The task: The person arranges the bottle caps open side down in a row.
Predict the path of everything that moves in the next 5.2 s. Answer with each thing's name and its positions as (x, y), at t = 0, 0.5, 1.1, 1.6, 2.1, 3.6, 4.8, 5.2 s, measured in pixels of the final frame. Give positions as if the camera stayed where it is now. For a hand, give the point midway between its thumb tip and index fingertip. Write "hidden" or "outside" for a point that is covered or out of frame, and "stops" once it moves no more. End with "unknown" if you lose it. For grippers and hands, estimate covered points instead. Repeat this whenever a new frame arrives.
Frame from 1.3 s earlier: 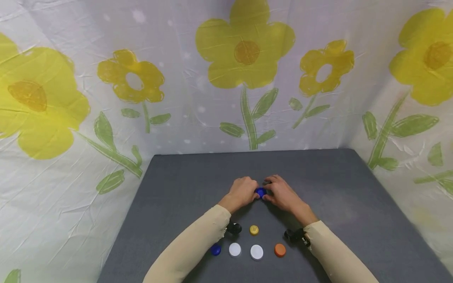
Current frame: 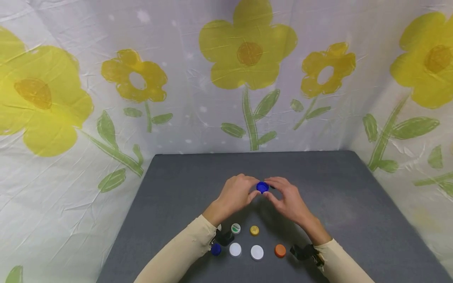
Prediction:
large blue bottle cap: (263, 187) (262, 191) (260, 189) (259, 193) (264, 193) (274, 227) stops
left hand: (256, 187) (255, 190) (251, 188) (251, 194) (257, 193) (267, 228) (262, 200) (263, 186)
right hand: (260, 187) (259, 191) (259, 189) (258, 194) (262, 194) (271, 227) (277, 196) (275, 182)

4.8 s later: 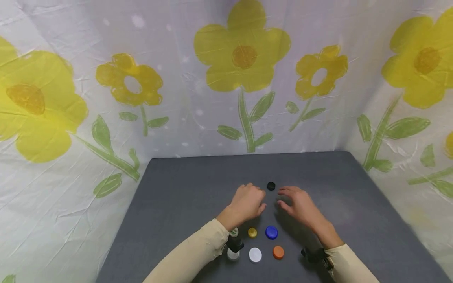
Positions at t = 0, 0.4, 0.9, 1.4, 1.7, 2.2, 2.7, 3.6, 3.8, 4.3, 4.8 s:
black bottle cap: (271, 186) (271, 186) (271, 186) (271, 185) (272, 185) (271, 186) (272, 187) (272, 192) (273, 193) (271, 196) (271, 199)
left hand: (259, 202) (260, 188) (262, 184) (264, 187) (264, 187) (264, 187) (264, 188) (265, 191) (266, 192) (264, 195) (264, 199)
right hand: (274, 197) (271, 183) (271, 181) (270, 185) (269, 185) (268, 186) (267, 188) (269, 191) (270, 192) (270, 194) (269, 199)

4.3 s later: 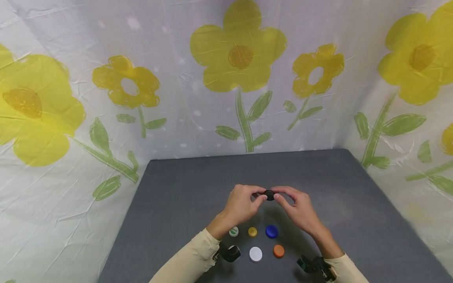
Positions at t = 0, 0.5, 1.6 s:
black bottle cap: (270, 195) (269, 198) (290, 220)
left hand: (263, 194) (263, 198) (282, 222)
right hand: (269, 193) (268, 198) (287, 220)

